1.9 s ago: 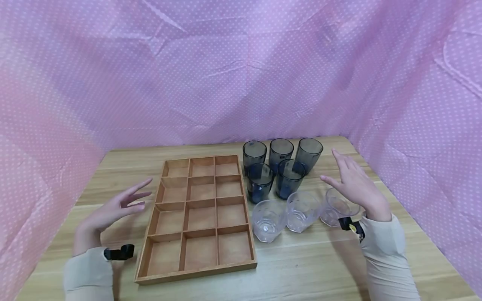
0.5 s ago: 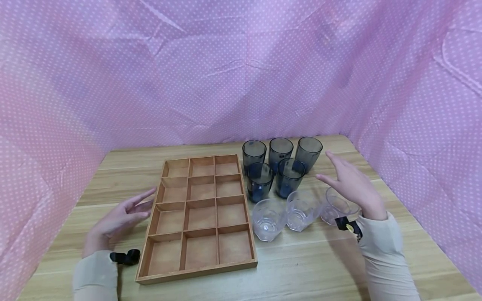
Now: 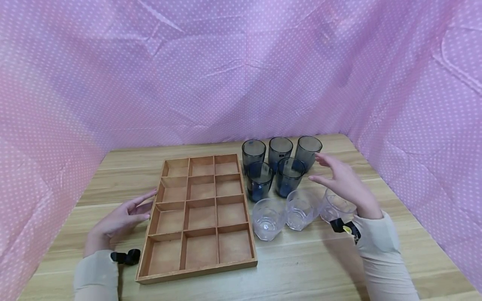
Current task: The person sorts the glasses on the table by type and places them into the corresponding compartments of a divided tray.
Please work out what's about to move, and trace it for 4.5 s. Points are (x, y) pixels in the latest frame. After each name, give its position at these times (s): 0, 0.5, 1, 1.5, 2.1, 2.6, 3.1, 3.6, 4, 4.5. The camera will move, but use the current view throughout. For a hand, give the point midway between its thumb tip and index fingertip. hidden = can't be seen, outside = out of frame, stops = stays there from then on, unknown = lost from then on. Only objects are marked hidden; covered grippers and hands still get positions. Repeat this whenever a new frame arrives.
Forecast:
right hand: (313, 165) (300, 168) (295, 177) (287, 191) (276, 205) (273, 211) (271, 216) (271, 218) stops

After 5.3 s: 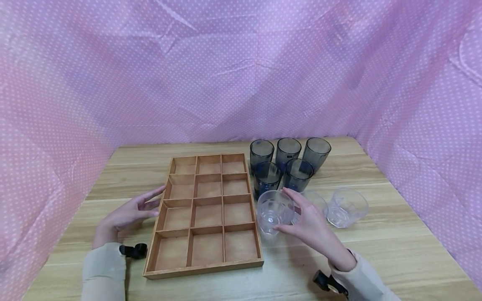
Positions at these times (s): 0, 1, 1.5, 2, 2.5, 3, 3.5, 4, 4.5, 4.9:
clear faceted glass: (275, 212) (258, 203) (246, 199) (234, 195) (221, 185) (207, 178) (191, 173) (178, 173) (178, 176) (179, 178)
right hand: (277, 210) (260, 198) (248, 193) (235, 189) (220, 178) (203, 170) (188, 165) (176, 165) (176, 168) (176, 171)

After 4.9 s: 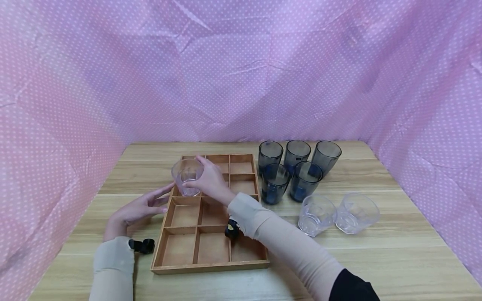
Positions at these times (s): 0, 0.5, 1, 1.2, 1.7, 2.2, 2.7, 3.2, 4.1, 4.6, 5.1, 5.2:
right hand: (185, 170) (184, 174) (184, 176) (185, 177) (187, 178) (192, 176) (199, 177) (207, 182) (241, 195) (272, 196) (295, 195) (300, 195)

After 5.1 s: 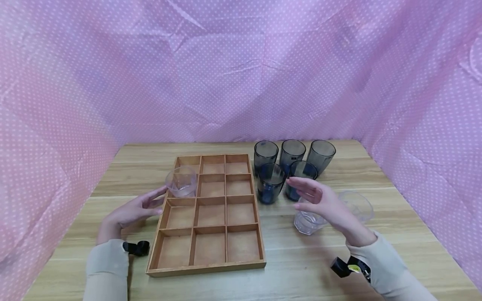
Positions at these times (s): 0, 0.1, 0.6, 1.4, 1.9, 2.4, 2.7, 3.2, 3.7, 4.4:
clear faceted glass: (312, 215) (312, 215) (312, 215) (312, 215) (312, 215) (313, 214) (313, 214) (310, 212) (299, 212) (282, 202)
right hand: (290, 194) (295, 194) (312, 197) (319, 207) (322, 214) (319, 214) (317, 214) (313, 213) (303, 211) (285, 200)

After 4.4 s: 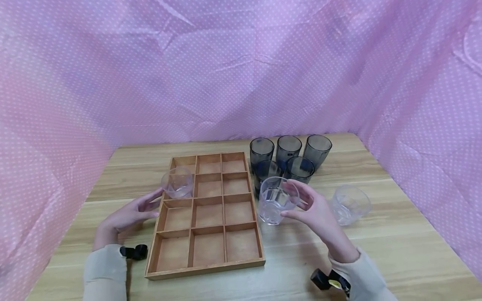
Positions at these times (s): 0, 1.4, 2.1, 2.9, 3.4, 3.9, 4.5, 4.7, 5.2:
clear faceted glass: (278, 200) (225, 175) (213, 173) (210, 176) (210, 179) stops
right hand: (282, 197) (226, 171) (210, 166) (208, 169) (208, 175) (209, 179) (209, 178) (212, 177) (216, 179)

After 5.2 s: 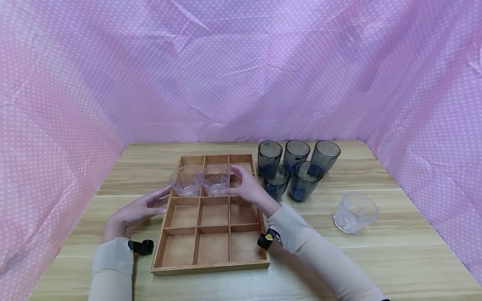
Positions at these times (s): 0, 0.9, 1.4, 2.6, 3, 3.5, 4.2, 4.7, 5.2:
right hand: (223, 179) (231, 184) (249, 188) (327, 198) (353, 201) (376, 205) (379, 207) (372, 210) (370, 211)

